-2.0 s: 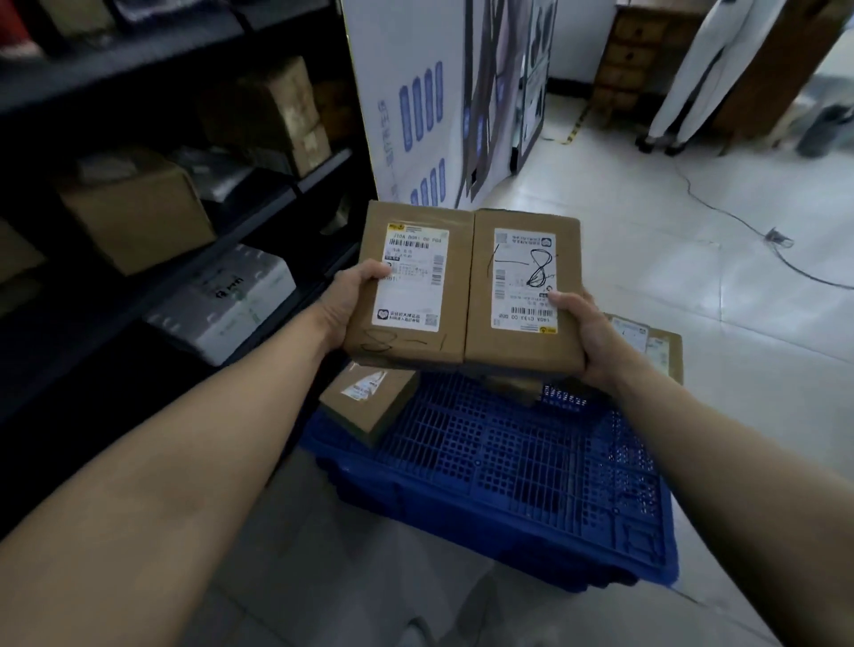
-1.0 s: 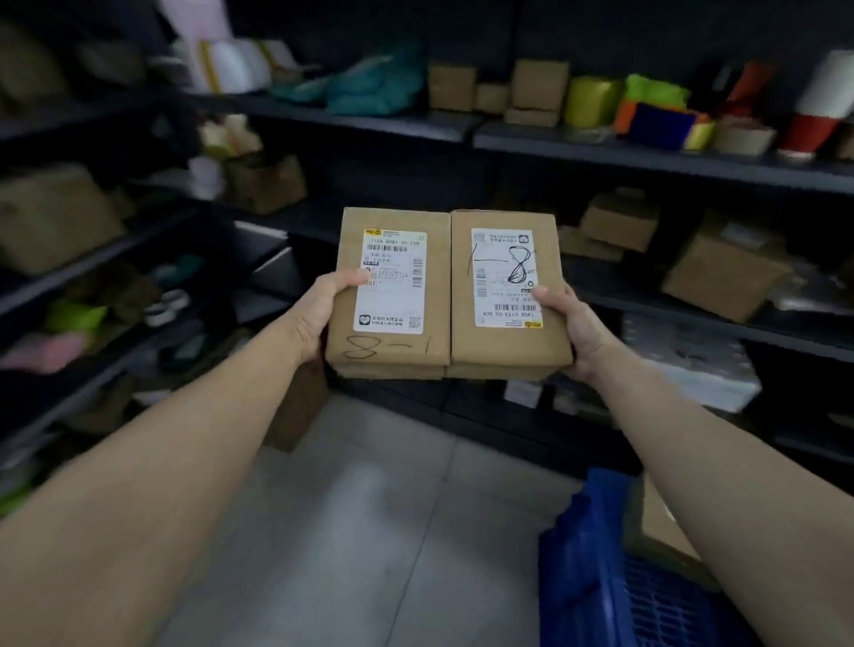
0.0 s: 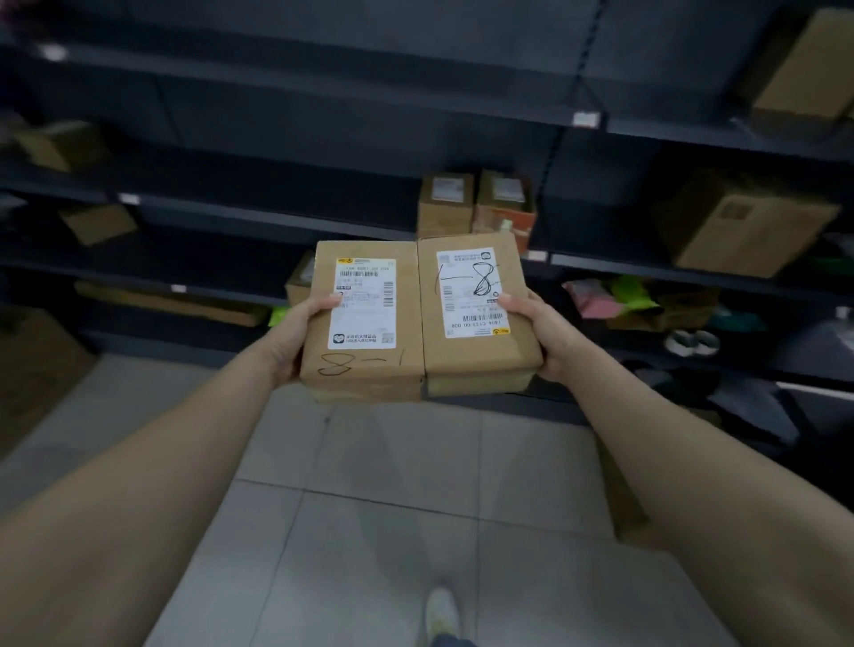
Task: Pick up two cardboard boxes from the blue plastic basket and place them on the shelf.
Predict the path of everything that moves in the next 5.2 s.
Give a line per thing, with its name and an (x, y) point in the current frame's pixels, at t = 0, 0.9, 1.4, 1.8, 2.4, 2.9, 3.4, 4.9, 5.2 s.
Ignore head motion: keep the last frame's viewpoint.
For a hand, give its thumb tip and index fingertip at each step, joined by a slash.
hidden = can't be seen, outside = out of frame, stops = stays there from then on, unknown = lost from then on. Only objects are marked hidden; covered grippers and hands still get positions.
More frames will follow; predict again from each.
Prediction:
brown cardboard box marked 1-8 below its label: (364, 316) (117, 249) (137, 238) (157, 249) (200, 255) (202, 255) (145, 200) hidden hidden
brown cardboard box marked 1-8 on its label: (475, 311) (274, 274) (260, 279) (267, 291) (288, 291) (291, 293) (301, 292) stops
left hand: (344, 300)/(356, 308) (97, 233)/(111, 252) (127, 222)/(116, 239) (152, 240)/(145, 251) (199, 250)/(200, 258) (198, 254)/(198, 254) (215, 167)/(228, 165) unknown
right hand: (493, 303)/(501, 290) (232, 233)/(258, 229) (210, 227)/(222, 238) (221, 241)/(235, 248) (252, 256)/(264, 260) (263, 259)/(275, 263) (218, 165)/(236, 164) unknown

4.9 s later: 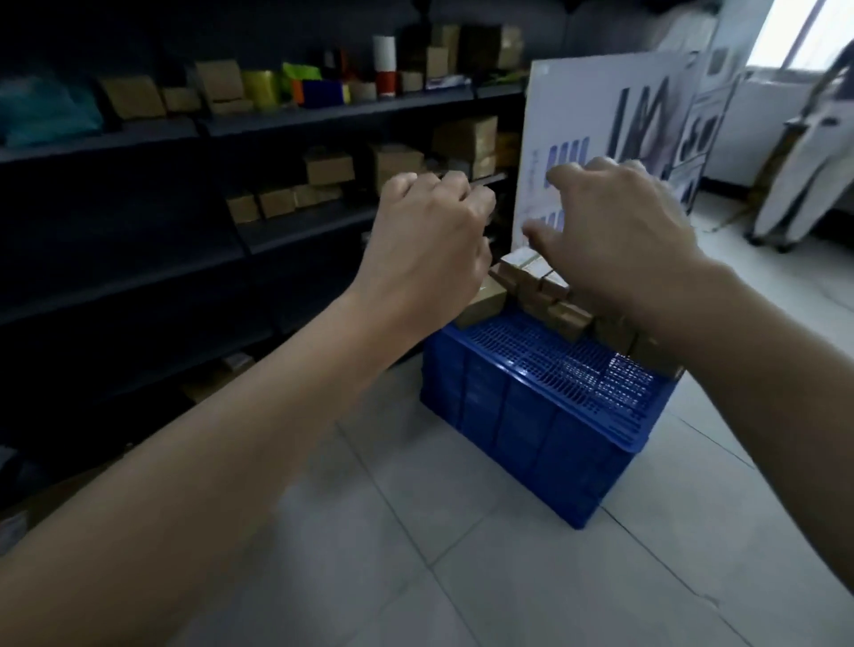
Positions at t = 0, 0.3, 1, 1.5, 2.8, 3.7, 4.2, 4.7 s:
small cardboard box marked 1-7: hidden (615, 296) (615, 296) (615, 296) (618, 255) (404, 185) outside hidden
small cardboard box marked 1-7: hidden (645, 318) (645, 318) (645, 318) (652, 271) (428, 185) (59, 351) outside
left hand: (484, 228)/(484, 197) (558, 201)/(560, 189) (625, 234)/(621, 233) (612, 281)/(604, 276) (617, 237)/(608, 249) (387, 176)/(399, 186) outside unknown
right hand: (525, 214)/(555, 176) (617, 203)/(639, 189) (677, 250)/(687, 248) (662, 301)/(664, 309) (654, 257)/(647, 266) (434, 176)/(436, 179) (58, 337)/(65, 344) outside

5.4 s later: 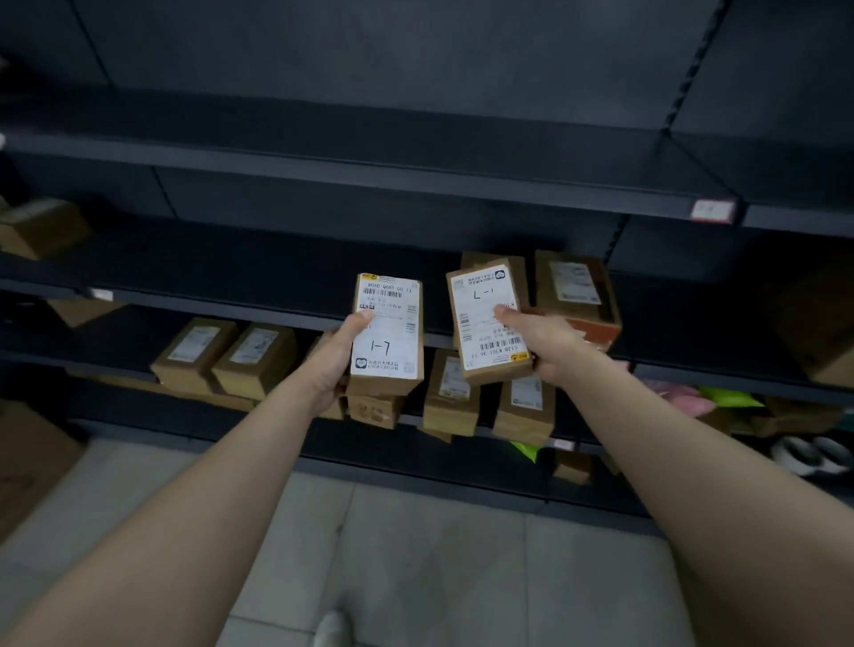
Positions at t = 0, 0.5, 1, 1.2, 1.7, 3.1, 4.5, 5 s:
small cardboard box marked 1-7: (387, 332) (337, 294) (352, 293) (350, 295) (366, 289) stops
small cardboard box marked 1-7: (488, 320) (400, 289) (401, 292) (402, 296) (413, 307) stops
left hand: (371, 312)/(385, 329) (324, 266)/(330, 291) (342, 267)/(350, 288) (339, 270)/(343, 289) (388, 264)/(396, 251) unknown
right hand: (490, 313)/(496, 322) (398, 277)/(406, 293) (402, 283)/(403, 296) (406, 285)/(410, 298) (419, 261)/(440, 264) unknown

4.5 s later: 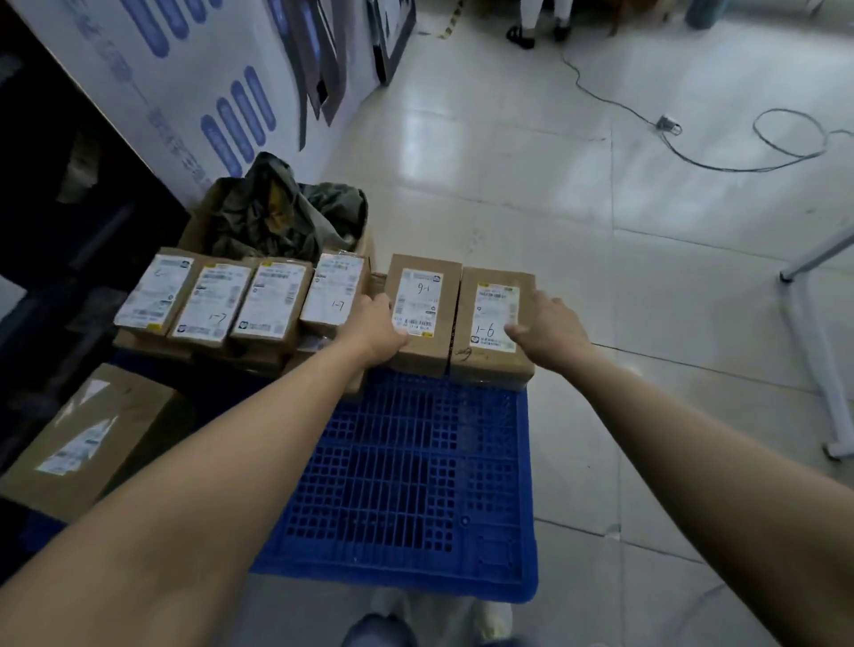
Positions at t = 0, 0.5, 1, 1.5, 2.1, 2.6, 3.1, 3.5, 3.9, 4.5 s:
brown cardboard box marked 1-6: (420, 311) (420, 311) (421, 319) (414, 241) outside hidden hidden hidden hidden hidden
taped brown cardboard box marked 1-6: (492, 324) (492, 324) (508, 326) (544, 254) (245, 162) hidden hidden hidden hidden hidden
left hand: (408, 333)/(390, 305) (414, 334)/(387, 305) (425, 323)/(387, 307) (412, 233)/(387, 224) outside unknown
right hand: (505, 326)/(527, 299) (511, 332)/(518, 337) (520, 327)/(519, 332) (563, 260)/(551, 266) (312, 177)/(303, 205) unknown

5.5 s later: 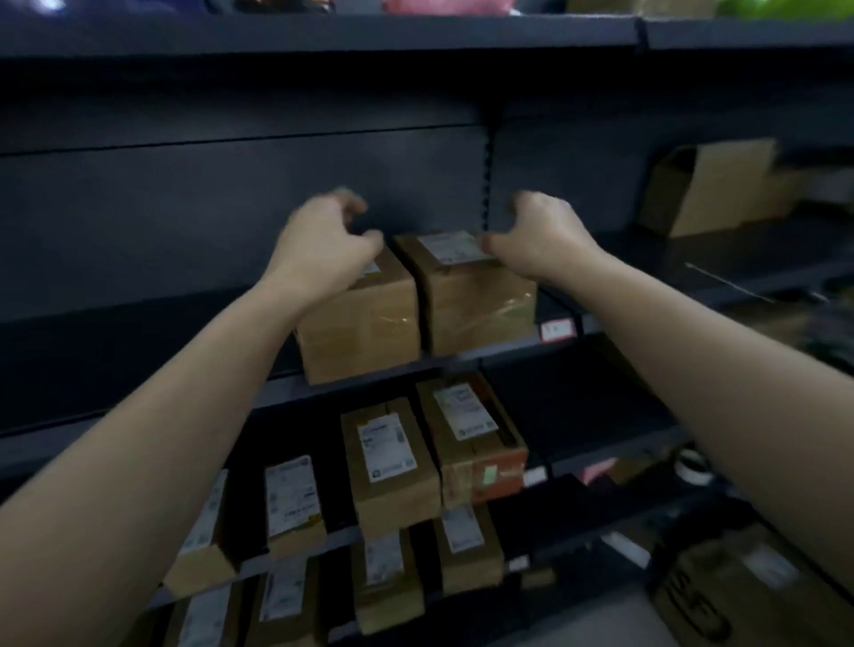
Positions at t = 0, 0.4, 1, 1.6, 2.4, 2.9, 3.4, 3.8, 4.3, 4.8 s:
left hand: (379, 225)/(363, 198) outside unknown
right hand: (478, 229)/(504, 216) outside unknown

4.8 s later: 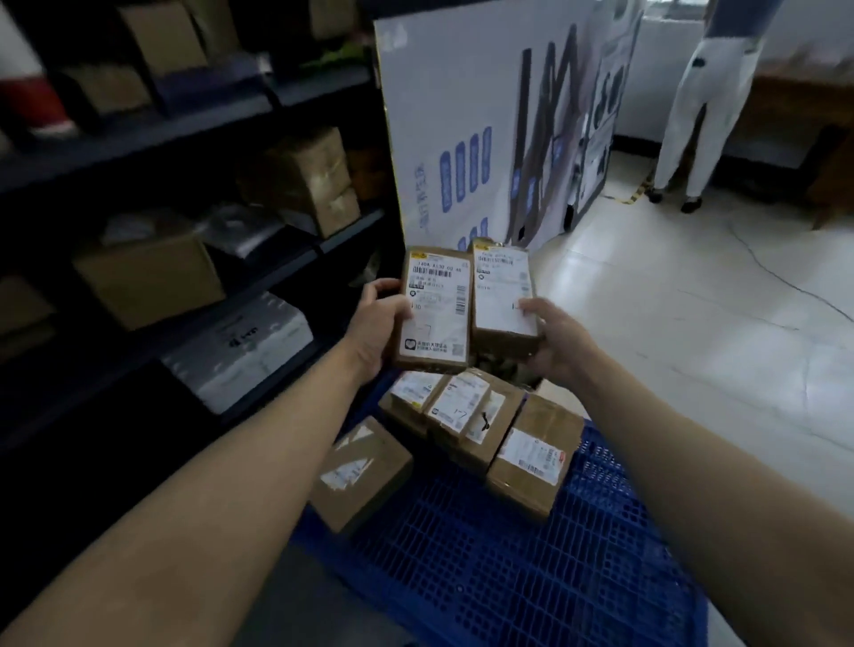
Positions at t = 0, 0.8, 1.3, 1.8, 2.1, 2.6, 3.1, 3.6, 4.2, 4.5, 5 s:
small cardboard box marked 1-7: (504, 296) outside hidden hidden hidden hidden hidden hidden hidden hidden hidden
right hand: (514, 305)/(507, 308) outside unknown

